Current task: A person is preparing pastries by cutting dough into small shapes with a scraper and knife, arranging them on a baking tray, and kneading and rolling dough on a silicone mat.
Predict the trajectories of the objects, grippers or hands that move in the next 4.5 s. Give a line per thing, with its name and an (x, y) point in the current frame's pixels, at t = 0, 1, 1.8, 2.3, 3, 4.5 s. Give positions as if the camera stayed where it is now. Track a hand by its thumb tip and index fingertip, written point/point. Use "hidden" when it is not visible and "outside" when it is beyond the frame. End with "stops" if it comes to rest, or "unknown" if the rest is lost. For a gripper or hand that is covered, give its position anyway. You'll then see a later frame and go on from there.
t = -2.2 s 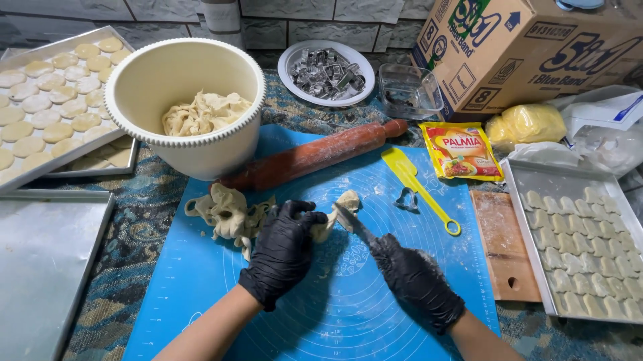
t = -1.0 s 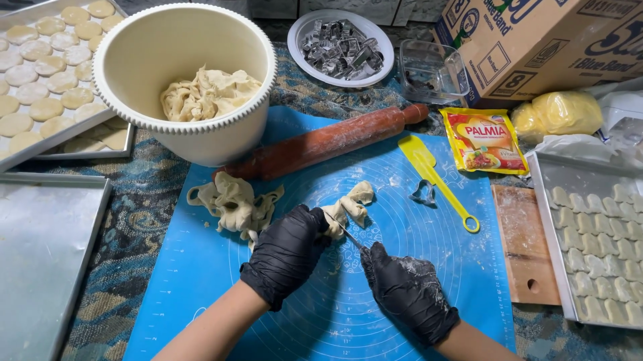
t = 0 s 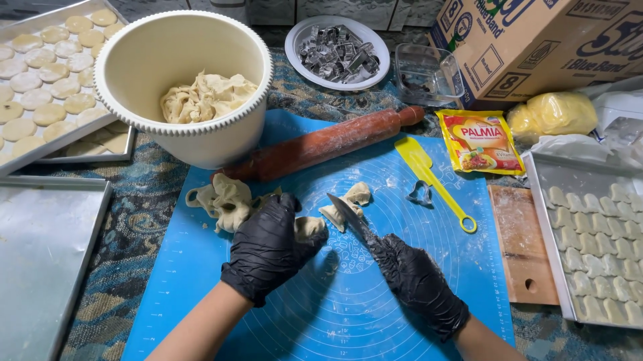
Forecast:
black-handled knife: (366, 235) (346, 249) (354, 252) (348, 251) (343, 259) (504, 170)
small piece of dough: (308, 229) (311, 240) (311, 237) (305, 230) (310, 230) (295, 222)
left hand: (321, 233)/(298, 218) (319, 233)/(303, 245) (297, 247)/(315, 228) (302, 237)/(294, 238) (312, 239)/(306, 242) (297, 233)/(304, 211)
right hand: (391, 264)/(379, 244) (364, 272)/(361, 244) (370, 277)/(367, 247) (362, 283)/(366, 259) (355, 282)/(357, 255) (509, 179)/(511, 177)

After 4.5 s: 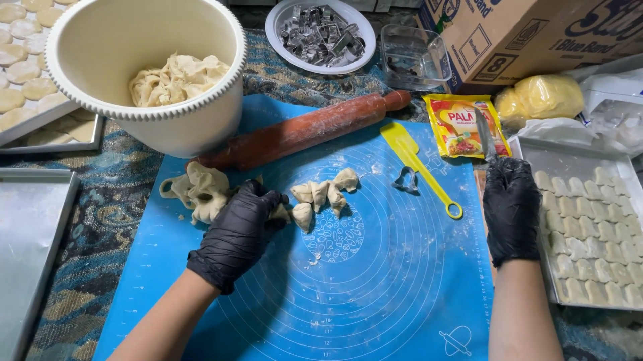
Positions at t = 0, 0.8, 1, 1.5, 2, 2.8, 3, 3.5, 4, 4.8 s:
black-handled knife: (490, 154) (477, 155) (407, 167) (347, 229) (465, 146) (486, 174) stops
small piece of dough: (277, 212) (275, 189) (289, 195) (292, 194) (277, 189) (280, 199) (281, 201) (283, 207) (257, 204) (264, 203)
left hand: (280, 223)/(287, 200) (284, 191)/(286, 185) (296, 193)/(297, 184) (302, 202)/(307, 194) (289, 196)/(282, 184) (262, 179)/(281, 194) (316, 222)/(293, 199) (298, 208)/(301, 178) (279, 205)/(284, 207) (246, 178)/(265, 187)
right hand: (495, 164)/(498, 162) (474, 167)/(475, 160) (410, 189)/(412, 177) (359, 242)/(354, 216) (465, 171)/(473, 160) (420, 194)/(425, 176) (422, 197)/(418, 179) (420, 197)/(414, 192) (384, 208)/(392, 182) (342, 199)/(336, 172)

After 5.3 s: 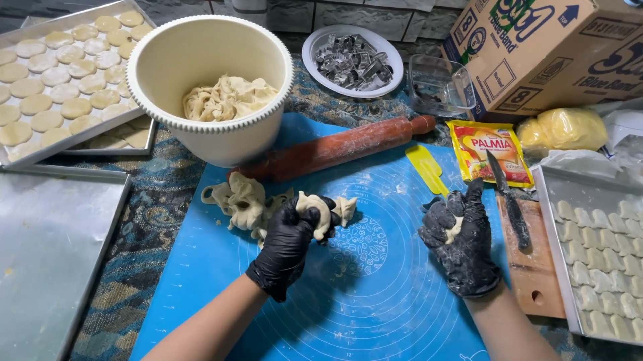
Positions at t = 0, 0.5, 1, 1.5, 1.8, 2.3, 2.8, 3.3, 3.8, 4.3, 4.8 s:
small piece of dough: (313, 213) (327, 216) (319, 223) (312, 218) (313, 223) (309, 235) (303, 240) (309, 240) (305, 240) (361, 192) (366, 181)
small piece of dough: (453, 230) (431, 210) (431, 212) (417, 219) (422, 223) (430, 229) (453, 224) (437, 222) (436, 240) (434, 175) (422, 170)
left hand: (330, 205)/(332, 208) (330, 205)/(340, 186) (321, 209)/(339, 203) (318, 197)/(341, 185) (324, 210)/(340, 192) (325, 217)/(324, 212) (311, 199)/(296, 235) (309, 198)/(324, 212) (298, 203)/(312, 242) (386, 199)/(367, 175) (392, 170)/(377, 162)
right hand: (460, 184)/(436, 185) (442, 194)/(430, 184) (424, 214)/(423, 191) (418, 209)/(410, 195) (417, 216)/(408, 203) (436, 210)/(420, 202) (458, 192)/(454, 229) (423, 214)/(413, 194) (440, 193)/(424, 219) (423, 188)/(438, 161) (422, 172)/(425, 165)

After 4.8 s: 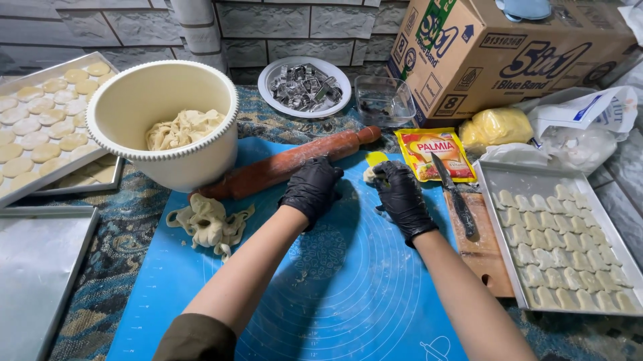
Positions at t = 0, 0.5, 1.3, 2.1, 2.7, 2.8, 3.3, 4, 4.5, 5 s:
large lump of dough scraps: (208, 223) (208, 223) (212, 220) (220, 220) (224, 220) (221, 220) (226, 223) stops
small piece of dough: (373, 175) (379, 188) stops
small piece of dough: (298, 220) (298, 220) (374, 237) (372, 223) (363, 212) (364, 214) (363, 213) (388, 217) (393, 214) (357, 208)
left hand: (344, 179)/(332, 173) (258, 194)/(259, 185) (239, 206)/(215, 183) (254, 229)/(229, 200) (253, 232)/(239, 201) (257, 231)/(240, 206) (258, 230)/(252, 209) (265, 231)/(257, 213) (264, 238)/(258, 213) (265, 241)/(258, 215)
right hand: (374, 177)/(375, 171) (320, 214)/(321, 199) (364, 222)/(361, 225) (379, 193)/(360, 202) (355, 209)/(351, 202) (362, 212)/(352, 208) (364, 212)/(355, 194) (386, 211)/(386, 215) (403, 190)/(388, 220) (349, 211)/(346, 196)

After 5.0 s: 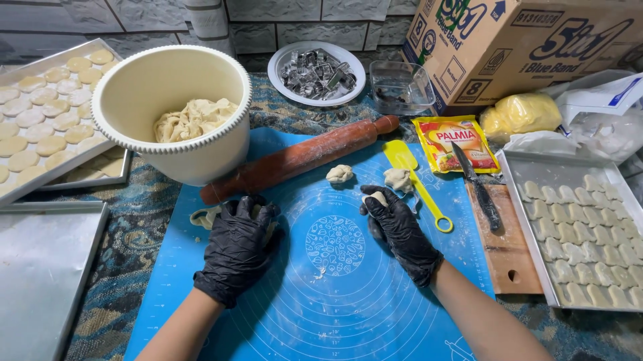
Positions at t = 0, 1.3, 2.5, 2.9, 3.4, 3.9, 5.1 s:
large lump of dough scraps: (240, 220) (246, 222) (286, 238) (306, 251) (320, 234) (330, 252) (342, 253)
small piece of dough: (375, 201) (449, 184) (369, 214) stops
left hand: (279, 237)/(271, 209) (277, 233)/(233, 192) (272, 228)/(280, 205) (331, 256)/(321, 235) (326, 250)/(301, 203) (334, 260)/(323, 251) (339, 267)/(339, 236)
right hand: (367, 204)/(362, 188) (439, 173)/(439, 155) (316, 270)/(315, 223) (325, 263)/(327, 250) (330, 253)/(337, 218) (335, 257)/(334, 238) (340, 257)/(335, 235)

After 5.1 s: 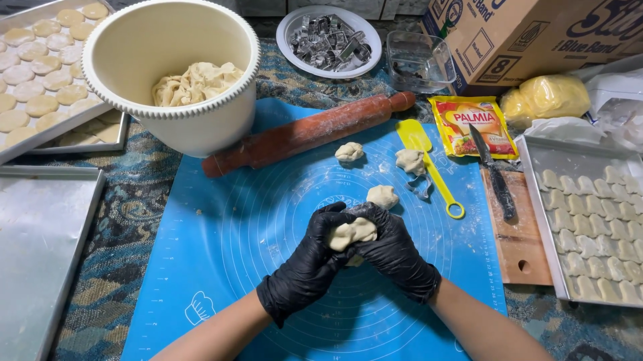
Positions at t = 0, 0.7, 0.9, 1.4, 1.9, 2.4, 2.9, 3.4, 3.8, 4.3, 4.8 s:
large lump of dough scraps: (352, 236) (335, 221) (342, 213) (341, 226) (345, 221) (351, 254) (345, 223) (331, 226) (341, 215) (353, 239) (339, 225)
left hand: (349, 250)/(351, 218) (333, 239)/(342, 220) (340, 239)/(323, 185) (344, 239)/(339, 217) (339, 237)/(333, 201) (345, 240)/(351, 238) (337, 222)/(338, 210) (347, 226)/(335, 212) (329, 220)/(325, 187) (360, 254)/(347, 231) (328, 218)/(333, 204)
right hand: (348, 239)/(344, 216) (344, 229)/(328, 205) (349, 227)/(347, 191) (347, 227)/(347, 212) (356, 222)/(355, 197) (365, 229)/(362, 225) (345, 234)/(344, 229) (335, 244)/(341, 226) (360, 212)/(358, 192) (386, 205)/(365, 201) (354, 240)/(363, 192)

